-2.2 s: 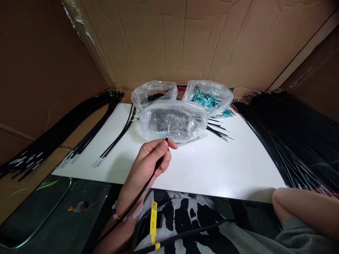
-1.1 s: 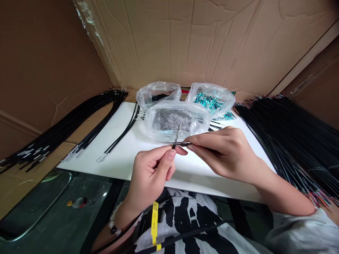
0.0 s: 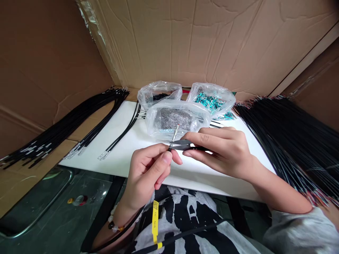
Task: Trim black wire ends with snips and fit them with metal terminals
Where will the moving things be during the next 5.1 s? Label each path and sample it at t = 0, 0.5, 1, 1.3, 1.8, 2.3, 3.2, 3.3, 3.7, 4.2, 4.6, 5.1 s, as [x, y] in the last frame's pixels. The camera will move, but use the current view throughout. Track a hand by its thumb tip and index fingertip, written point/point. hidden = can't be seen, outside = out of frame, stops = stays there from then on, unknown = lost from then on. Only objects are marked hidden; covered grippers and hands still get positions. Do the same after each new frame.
black wire with stripped end: [132, 220] [132, 222] [138, 215] [138, 217] [136, 220] [134, 224] [135, 211] [136, 211] [133, 210] [133, 210] [133, 211] [137, 205]
black thread snips: [188, 145] [189, 145] [188, 143] [183, 141] [182, 142] [186, 145] [186, 147] [187, 147] [194, 146] [186, 148] [188, 149] [191, 147]
left hand: [171, 150]/[180, 165] [168, 147]/[176, 163] [164, 144]/[165, 174] [166, 144]/[168, 167] [166, 146]/[172, 146] [168, 149]/[172, 148] [165, 144]/[177, 164] [166, 145]/[177, 167] [169, 146]/[178, 170] [171, 152]/[182, 171] [168, 147]/[182, 172] [165, 146]/[175, 180]
right hand: [184, 152]/[181, 143] [185, 150]/[183, 142] [184, 148]/[183, 141] [181, 147]/[181, 144] [181, 148]/[181, 143] [183, 150]/[183, 144] [184, 152]/[182, 143] [183, 153]/[181, 144] [190, 150]/[186, 147] [185, 152]/[181, 147] [184, 155]/[181, 146] [186, 152]/[182, 147]

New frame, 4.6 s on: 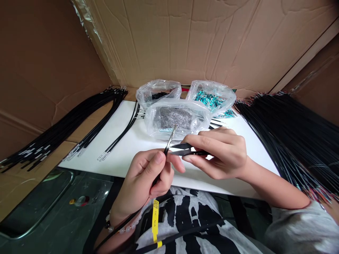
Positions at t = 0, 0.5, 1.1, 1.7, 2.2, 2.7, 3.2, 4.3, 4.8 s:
black wire with stripped end: [130, 218] [134, 213] [138, 210] [137, 211] [136, 211] [137, 222] [138, 225] [137, 228] [137, 230]
black thread snips: [189, 150] [191, 148] [189, 150] [191, 151] [196, 150] [189, 154] [189, 155] [189, 153] [190, 152]
left hand: [167, 148]/[183, 175] [164, 148]/[175, 183] [167, 150]/[177, 186] [165, 153]/[172, 189] [166, 156]/[182, 186] [177, 164]/[187, 174] [169, 162]/[186, 174] [173, 158]/[180, 168] [173, 157]/[174, 173]
right hand: [184, 156]/[180, 147] [186, 153]/[182, 148] [186, 154]/[182, 150] [189, 157]/[183, 148] [192, 155]/[186, 148] [186, 158]/[184, 151] [185, 160]/[183, 151] [187, 158]/[183, 150] [188, 156]/[184, 150]

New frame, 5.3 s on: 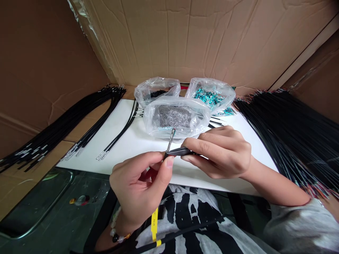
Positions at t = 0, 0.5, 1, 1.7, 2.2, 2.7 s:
black wire with stripped end: [135, 233] [135, 234] [135, 233] [211, 137] [248, 130] [213, 72]
black thread snips: [184, 151] [187, 151] [209, 136] hidden hidden hidden
left hand: [167, 157]/[165, 170] [168, 157]/[169, 167] [173, 156]/[178, 161] [184, 159]/[189, 159] [164, 153]/[173, 148] [125, 99]/[128, 100]
right hand: [184, 156]/[181, 149] [187, 154]/[183, 148] [189, 149]/[193, 142] [304, 39]/[307, 68] unknown

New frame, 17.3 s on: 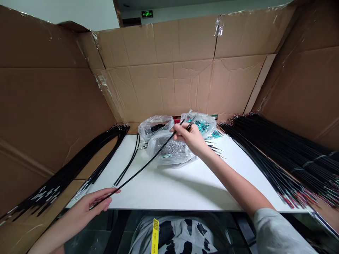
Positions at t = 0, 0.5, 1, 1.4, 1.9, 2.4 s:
black thread snips: [190, 126] [184, 138] [194, 149] [204, 154] [201, 159] [193, 177]
black wire with stripped end: [142, 169] [161, 161] [158, 204] [159, 207] [155, 221] [159, 219]
left hand: [118, 194]/[121, 189] [161, 164]/[164, 156] [171, 171]/[173, 170] [168, 157]/[173, 158] [167, 165]/[174, 165] [167, 161]/[169, 178]
right hand: [174, 124]/[172, 134] [164, 140]/[169, 153] [169, 151]/[174, 162] [194, 150]/[173, 124] [181, 149]/[176, 149] [182, 162]/[176, 170]

